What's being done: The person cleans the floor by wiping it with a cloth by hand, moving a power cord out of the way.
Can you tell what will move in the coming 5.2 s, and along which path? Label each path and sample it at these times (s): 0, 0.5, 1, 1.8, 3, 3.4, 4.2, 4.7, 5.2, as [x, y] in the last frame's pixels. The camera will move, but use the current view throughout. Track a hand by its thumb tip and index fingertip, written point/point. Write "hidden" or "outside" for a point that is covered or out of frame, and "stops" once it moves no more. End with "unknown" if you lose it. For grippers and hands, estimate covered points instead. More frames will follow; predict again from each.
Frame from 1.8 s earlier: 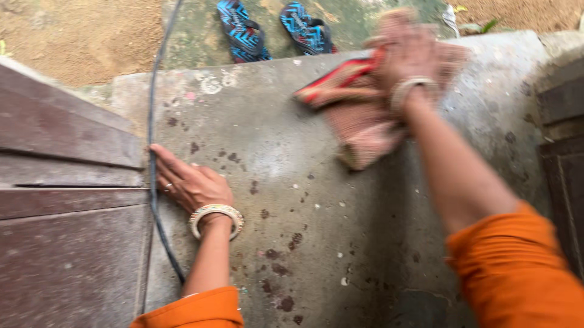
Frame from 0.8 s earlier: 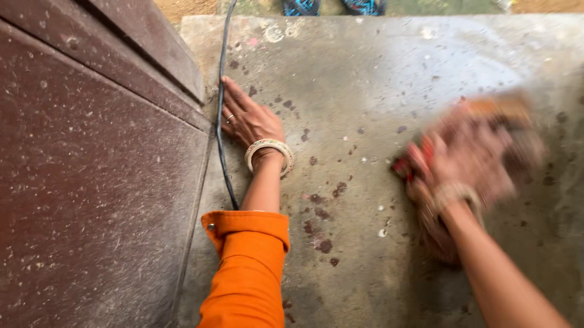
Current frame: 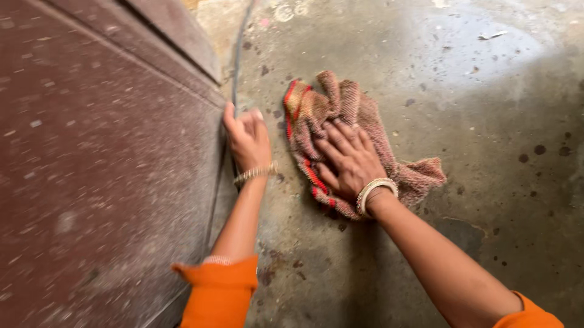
red and yellow towel cloth: [351, 146] [338, 165] outside outside outside outside outside outside outside
black power cord: [235, 98] [223, 168] [254, 305] outside [234, 322] [234, 323] [269, 317] stops
left hand: [253, 114]/[224, 103] [242, 185]/[235, 168] [297, 283]/[295, 272] outside outside outside outside outside outside
right hand: [319, 166]/[320, 139] [300, 184]/[304, 147] outside outside outside outside outside outside outside

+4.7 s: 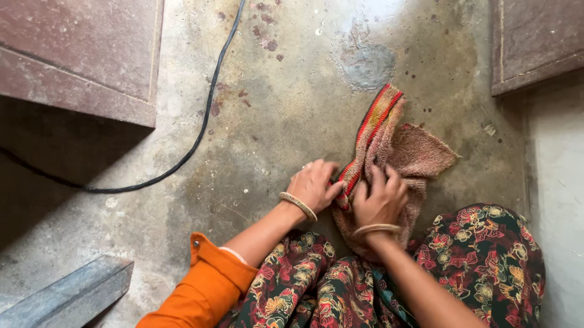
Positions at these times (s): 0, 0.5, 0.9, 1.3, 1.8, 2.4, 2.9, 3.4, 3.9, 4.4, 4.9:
red and yellow towel cloth: [388, 169] [385, 180] [384, 90] [356, 127] [347, 131] [335, 30] [320, 68] [308, 142] [256, 62] [231, 164] [372, 167]
black power cord: [204, 126] [204, 126] [204, 126] [204, 126] [204, 126] [204, 126] [204, 126] [204, 126] [188, 84] [232, 148] [291, 173]
left hand: [340, 181]/[333, 165] [315, 186]/[307, 180] [229, 98]/[225, 90] [262, 207]/[266, 197] [310, 151]/[300, 122] [304, 28]/outside [295, 82]/[282, 53] [292, 155]/[280, 123] [244, 82]/[220, 47] [226, 189]/[199, 172] [351, 182]/[352, 148]
right hand: [370, 180]/[381, 165] [394, 107]/[400, 95] [529, 8]/[555, 8] [481, 158]/[468, 149] [402, 103]/[441, 87] [378, 3]/outside [340, 65]/[356, 35] [326, 149]/[344, 124] [258, 43]/[275, 11] [233, 161]/[223, 131] [393, 171]/[404, 151]

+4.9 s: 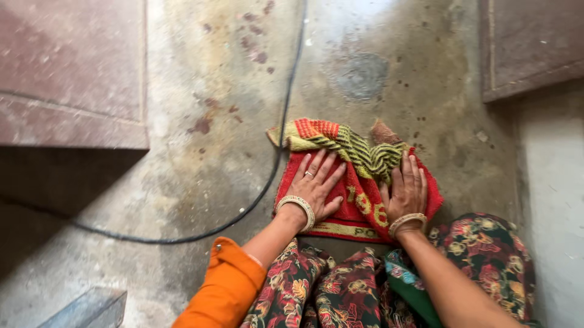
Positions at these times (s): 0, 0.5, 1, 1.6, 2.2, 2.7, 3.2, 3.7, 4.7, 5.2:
red and yellow towel cloth: [358, 180] [372, 192] [393, 185] [393, 183] [455, 208] [421, 209] [270, 236] outside [446, 247] [309, 226]
left hand: [337, 199]/[337, 162] [350, 207]/[352, 173] [381, 218]/[363, 176] [377, 219]/[353, 173] [449, 257]/[434, 217] [417, 262]/[401, 215] [265, 270]/[231, 251] outside [444, 307]/[436, 266] [307, 260]/[279, 235]
right hand: [380, 183]/[390, 161] [393, 194]/[405, 177] [432, 173]/[429, 148] [439, 163]/[437, 144] [508, 208]/[510, 191] [433, 182]/[463, 158] [263, 238]/[261, 199] outside [468, 224]/[500, 207] [315, 220]/[320, 185]

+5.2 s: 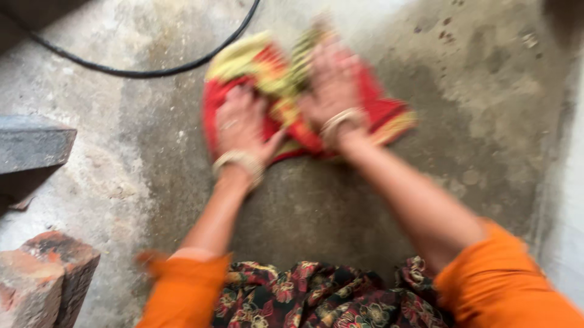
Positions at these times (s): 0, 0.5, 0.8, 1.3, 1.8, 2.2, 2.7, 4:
red and yellow towel cloth: [297, 98] [233, 209] [319, 118] [408, 7] outside outside [364, 125] outside
left hand: [285, 135]/[260, 99] [231, 230]/[207, 193] [310, 151]/[292, 104] [388, 17]/outside outside outside [334, 176]/[324, 125] outside
right hand: [305, 99]/[320, 52] [247, 216]/[236, 178] [354, 104]/[351, 68] [450, 9]/outside outside outside [382, 157]/[393, 120] outside

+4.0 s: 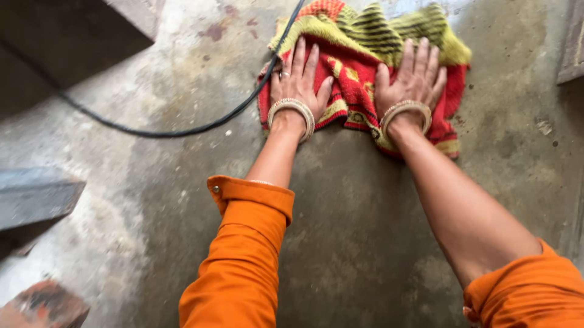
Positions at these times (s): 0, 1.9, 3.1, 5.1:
red and yellow towel cloth: [363, 77] [503, 273] [251, 283] [390, 72]
left hand: [328, 82]/[311, 45] outside/[523, 278] [231, 290]/[217, 262] [370, 67]/[353, 25]

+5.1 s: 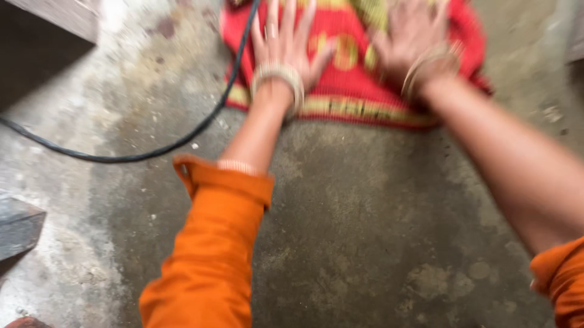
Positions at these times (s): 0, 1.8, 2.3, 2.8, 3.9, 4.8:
red and yellow towel cloth: [354, 50] hidden [272, 160] [330, 319] [373, 91] [340, 274]

